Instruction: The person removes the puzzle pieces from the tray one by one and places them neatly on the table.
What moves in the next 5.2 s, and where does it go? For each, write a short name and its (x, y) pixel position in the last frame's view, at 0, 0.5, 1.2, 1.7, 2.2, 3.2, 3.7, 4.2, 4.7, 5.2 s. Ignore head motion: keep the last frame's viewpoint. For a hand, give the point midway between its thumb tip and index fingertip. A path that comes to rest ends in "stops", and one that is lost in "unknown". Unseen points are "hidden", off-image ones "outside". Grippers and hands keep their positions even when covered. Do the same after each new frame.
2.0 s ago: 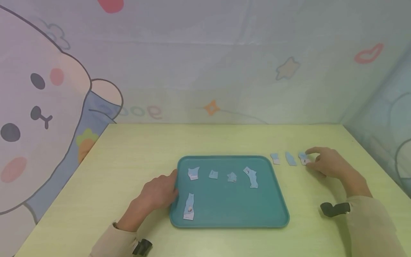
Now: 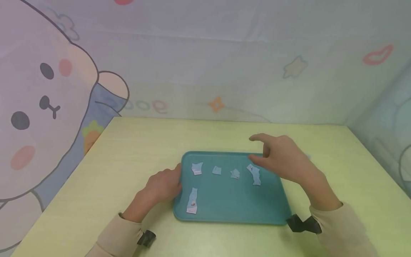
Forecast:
long blue puzzle piece with a white end: (193, 201) (193, 201) (193, 201) (193, 201) (192, 202) (194, 200) (198, 191) (209, 182) (218, 173) (231, 167)
right hand: (246, 149) (223, 164) (200, 184) (197, 197) (196, 201) (196, 200) (198, 186) (207, 177) (216, 170) (227, 165)

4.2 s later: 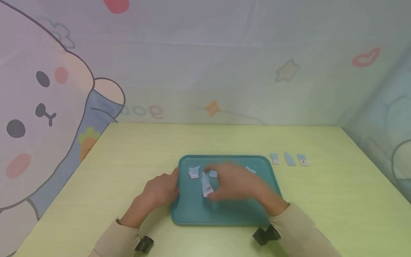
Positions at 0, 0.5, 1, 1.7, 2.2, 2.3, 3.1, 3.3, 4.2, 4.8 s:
long blue puzzle piece with a white end: (207, 185) (215, 176) (228, 169) (243, 164) (250, 160) (252, 160) (271, 154) (278, 153) (303, 154) (316, 158)
right hand: (205, 180) (213, 172) (224, 167) (238, 162) (245, 158) (247, 158) (265, 153) (272, 152) (294, 153) (307, 157)

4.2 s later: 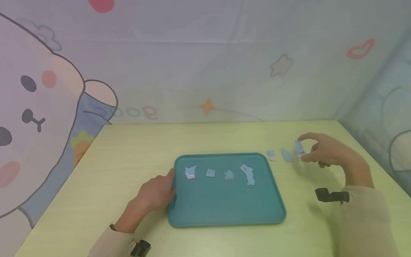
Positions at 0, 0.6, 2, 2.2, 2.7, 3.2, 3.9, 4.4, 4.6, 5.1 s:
long blue puzzle piece with a white end: (300, 149) (313, 153) stops
right hand: (291, 149) (304, 152) (304, 152) (305, 150) (301, 140) (288, 140) (271, 150) (251, 161) (247, 167) (244, 172)

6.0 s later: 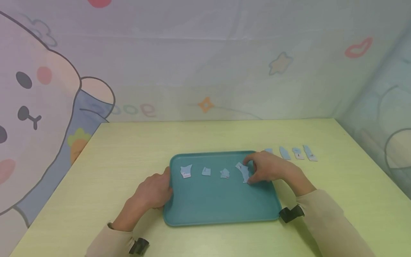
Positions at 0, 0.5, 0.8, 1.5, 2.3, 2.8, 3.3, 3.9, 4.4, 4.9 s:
long curved blue puzzle piece: (244, 172) (244, 172) (245, 169) (255, 164) (270, 162) (277, 165) (278, 169) (277, 172) stops
right hand: (242, 171) (243, 170) (244, 168) (253, 164) (267, 162) (273, 164) (272, 168) (271, 171) stops

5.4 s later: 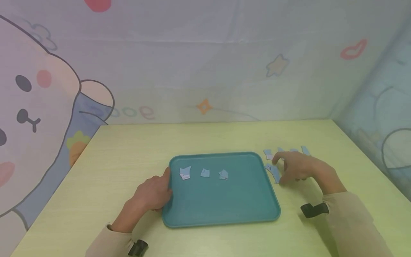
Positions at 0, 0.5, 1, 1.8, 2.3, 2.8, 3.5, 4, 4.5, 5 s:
small star-like blue puzzle piece: (223, 174) (223, 174) (223, 174) (223, 174) (223, 174) (223, 174) (223, 174) (224, 175) (224, 172) (230, 168)
right hand: (271, 172) (267, 164) (260, 159) (232, 166) (223, 170) (223, 171) (223, 172) (223, 172) (224, 170) (228, 165)

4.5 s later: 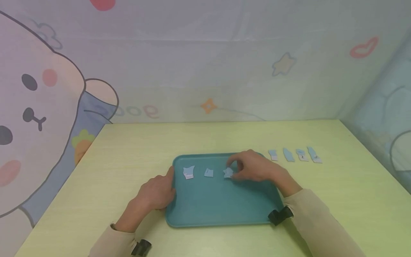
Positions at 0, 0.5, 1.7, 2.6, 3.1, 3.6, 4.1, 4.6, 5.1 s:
small star-like blue puzzle piece: (228, 173) (234, 169) (261, 163) (277, 162) (288, 161) (294, 165) (295, 170) stops
right hand: (227, 170) (232, 166) (258, 162) (273, 161) (282, 160) (288, 163) (290, 167) stops

